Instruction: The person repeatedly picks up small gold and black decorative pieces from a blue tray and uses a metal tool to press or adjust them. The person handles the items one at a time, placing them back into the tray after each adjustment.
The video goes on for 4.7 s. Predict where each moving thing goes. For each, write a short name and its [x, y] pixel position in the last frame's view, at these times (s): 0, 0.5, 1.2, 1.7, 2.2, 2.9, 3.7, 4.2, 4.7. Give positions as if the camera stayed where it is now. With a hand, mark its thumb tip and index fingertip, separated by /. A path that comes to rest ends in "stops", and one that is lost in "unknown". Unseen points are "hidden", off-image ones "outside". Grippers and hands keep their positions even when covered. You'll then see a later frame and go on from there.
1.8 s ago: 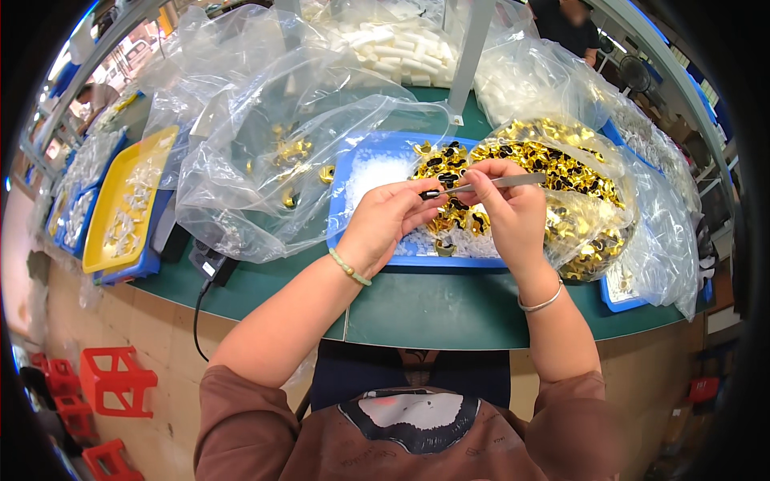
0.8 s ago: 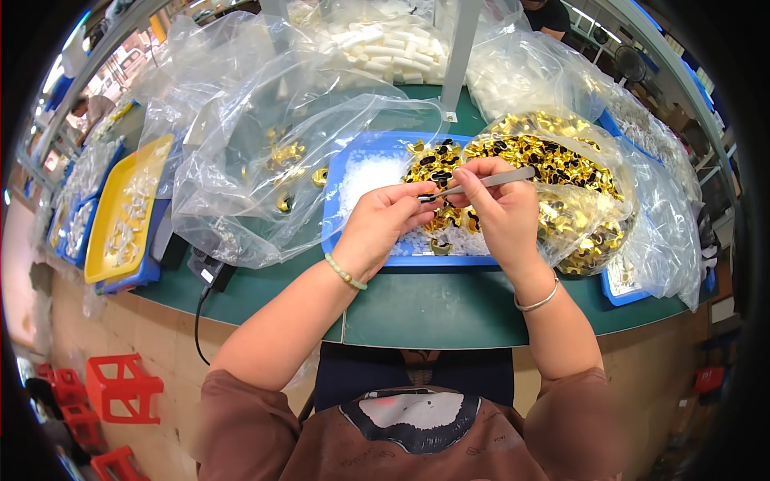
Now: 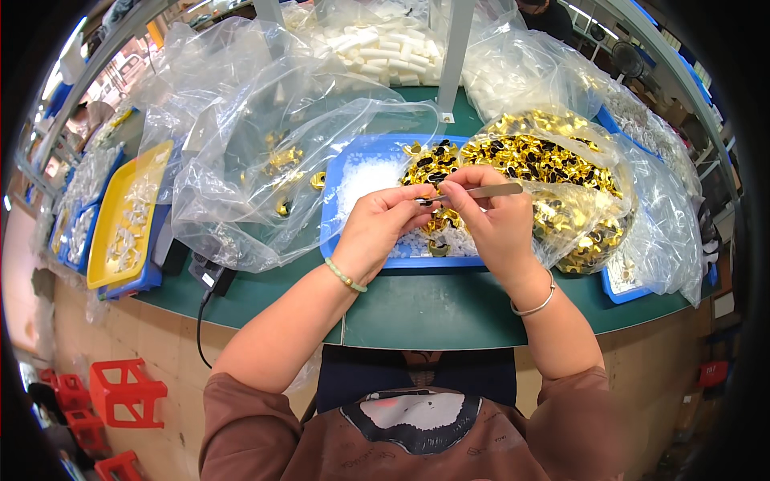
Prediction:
metal tweezers: [476, 192] [469, 203] [468, 202] [460, 206] [466, 206] [464, 204] [476, 204] [505, 186] [488, 185]
left hand: [417, 202]/[432, 190] [418, 201]/[429, 191] [419, 195]/[433, 189] [424, 198]/[434, 192] [420, 197]/[433, 192] [417, 199]/[433, 191] [416, 199]/[430, 192] [406, 193]/[427, 182] [340, 197]/[350, 181]
right hand: [448, 188]/[453, 182] [438, 200]/[446, 190] [438, 198]/[444, 190] [436, 204]/[441, 194] [435, 204]/[442, 193] [433, 203]/[439, 192] [441, 201]/[447, 189] [473, 173]/[479, 168] [462, 178]/[468, 170]

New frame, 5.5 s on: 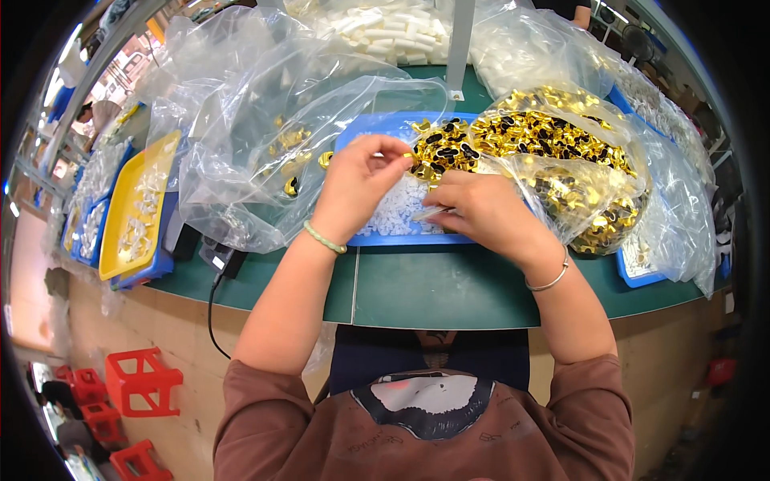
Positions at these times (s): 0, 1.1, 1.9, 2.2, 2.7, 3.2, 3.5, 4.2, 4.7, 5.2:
metal tweezers: [438, 210] [446, 180] [466, 168] [463, 172] [479, 162] [472, 174] [478, 166] [456, 185] [466, 190] [496, 164]
small gold and black decorative piece: [408, 156] [416, 157] [427, 162] [428, 165] [428, 167] [427, 169] [428, 168] [428, 169] [428, 166] [435, 169]
left hand: [409, 164]/[406, 154] [417, 166]/[421, 145] [429, 172]/[432, 144] [431, 173]/[432, 148] [433, 178]/[432, 150] [433, 179]/[429, 149] [434, 179]/[430, 148] [431, 177]/[427, 151] [432, 176]/[423, 149] [437, 178]/[434, 151]
right hand: [440, 218]/[436, 205] [442, 190]/[443, 178] [454, 172]/[448, 157] [451, 173]/[445, 157] [449, 172]/[446, 168] [451, 173]/[447, 164] [454, 171]/[445, 165] [449, 176]/[449, 162] [450, 177]/[446, 161] [458, 173]/[453, 168]

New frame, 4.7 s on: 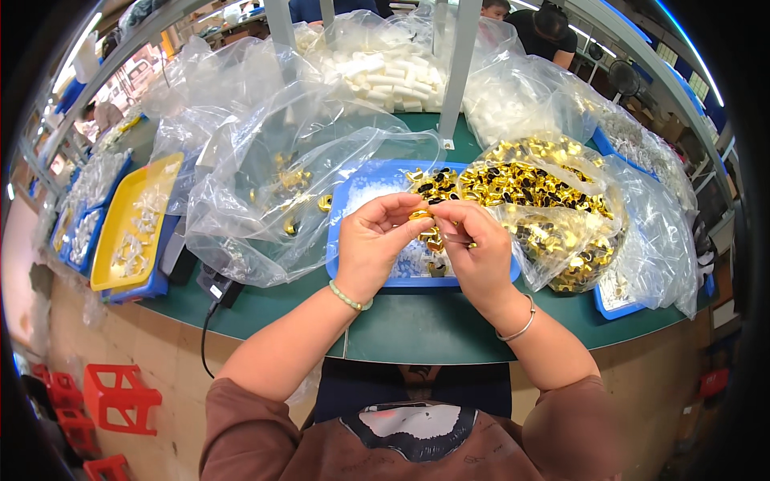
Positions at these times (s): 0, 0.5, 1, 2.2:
metal tweezers: [455, 238] [482, 214] [481, 212] [464, 232]
small gold and black decorative piece: [421, 215] [427, 218] [430, 229] [419, 214]
left hand: [424, 225]/[417, 199] [429, 226]/[427, 202] [432, 238]/[433, 211] [421, 223]/[417, 200]
right hand: [440, 226]/[438, 211] [448, 222]/[444, 217] [450, 230]/[447, 228] [443, 228]/[439, 215]

